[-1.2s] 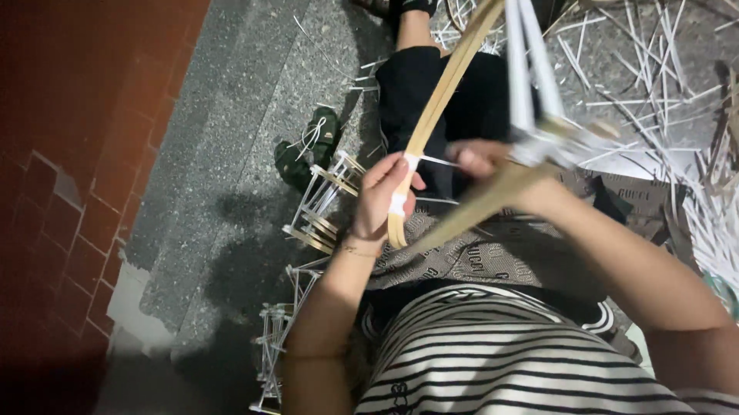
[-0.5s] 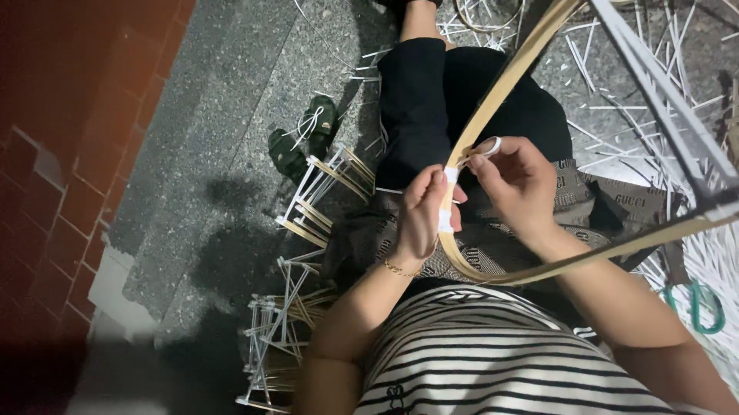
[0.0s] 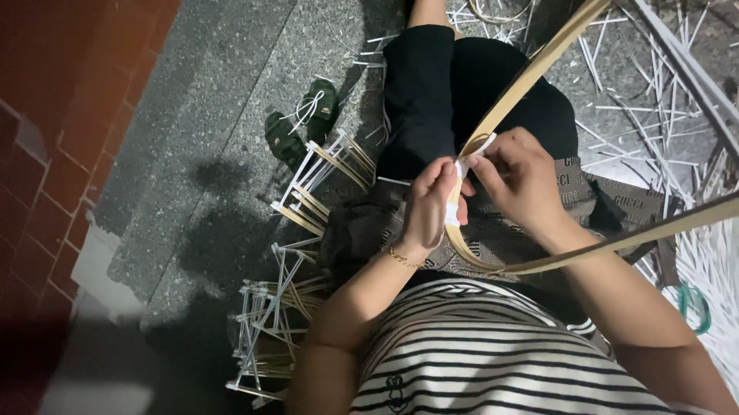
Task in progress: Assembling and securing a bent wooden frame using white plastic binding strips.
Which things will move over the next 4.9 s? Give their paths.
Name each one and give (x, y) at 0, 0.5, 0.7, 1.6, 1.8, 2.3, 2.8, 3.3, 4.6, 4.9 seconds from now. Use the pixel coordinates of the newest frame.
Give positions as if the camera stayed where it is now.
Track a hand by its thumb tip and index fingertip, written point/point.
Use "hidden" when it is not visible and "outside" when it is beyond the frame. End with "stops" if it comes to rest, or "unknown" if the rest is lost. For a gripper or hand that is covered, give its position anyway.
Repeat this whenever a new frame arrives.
bent wooden frame: (560, 150) (559, 142) (559, 131) (552, 134) (449, 114) (426, 81) (435, 52) (437, 82) (471, 183) (472, 173)
short white binding strip: (480, 144) (474, 151) (469, 157) (478, 199) (467, 207) (487, 158) (497, 177) (533, 178) (448, 189) (446, 187)
green-handled scissors: (686, 295) (686, 295) (686, 295) (686, 295) (686, 295) (686, 295) (667, 272) (677, 287) (681, 249) (681, 249)
left hand: (448, 165)/(468, 166) (443, 159)/(463, 173) (444, 159)/(462, 172) (437, 155)/(461, 163) (445, 162)/(469, 159) (469, 154)/(476, 168) (486, 135)/(494, 141) (503, 146)/(511, 139) (419, 209)/(409, 191) (438, 235)/(436, 226)
right hand: (474, 162)/(480, 155) (472, 163)/(479, 154) (471, 170)/(477, 161) (512, 222)/(505, 214) (488, 220)/(479, 191) (499, 185)/(487, 196) (646, 301)/(681, 274) (650, 282)/(681, 259) (643, 116)/(651, 121) (667, 113)/(664, 111)

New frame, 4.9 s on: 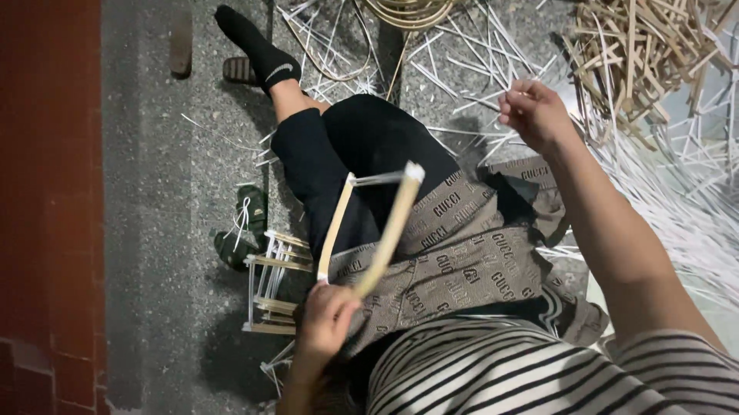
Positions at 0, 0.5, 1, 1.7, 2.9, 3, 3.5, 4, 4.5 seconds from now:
bent wooden frame: (364, 236) (387, 262) (391, 268) (382, 263) (394, 246) (396, 246) (403, 259) (390, 240) (397, 253)
short white binding strip: (349, 258) (328, 267) (300, 278) (300, 282) hidden hidden (328, 258) (324, 258) (320, 258)
long white binding strip: hidden (466, 87) (451, 165) (449, 342) (380, 265) (418, 326) (358, 182) (381, 263) (357, 175)
left hand: (359, 307)/(355, 298) (362, 265)/(363, 244) (383, 282)/(373, 253) (382, 278)/(374, 255) (379, 255)/(381, 240) (380, 257)/(378, 239) (391, 279)/(380, 257) (377, 253)/(374, 237) (383, 271)/(377, 245)
right hand: (510, 95)/(508, 92) (463, 134)/(455, 148) (445, 176)/(436, 174) (404, 274)/(418, 280) (398, 292)/(384, 295) (400, 309)/(392, 304) (373, 218)/(385, 227) (405, 284)/(389, 285) (378, 215)/(386, 223)

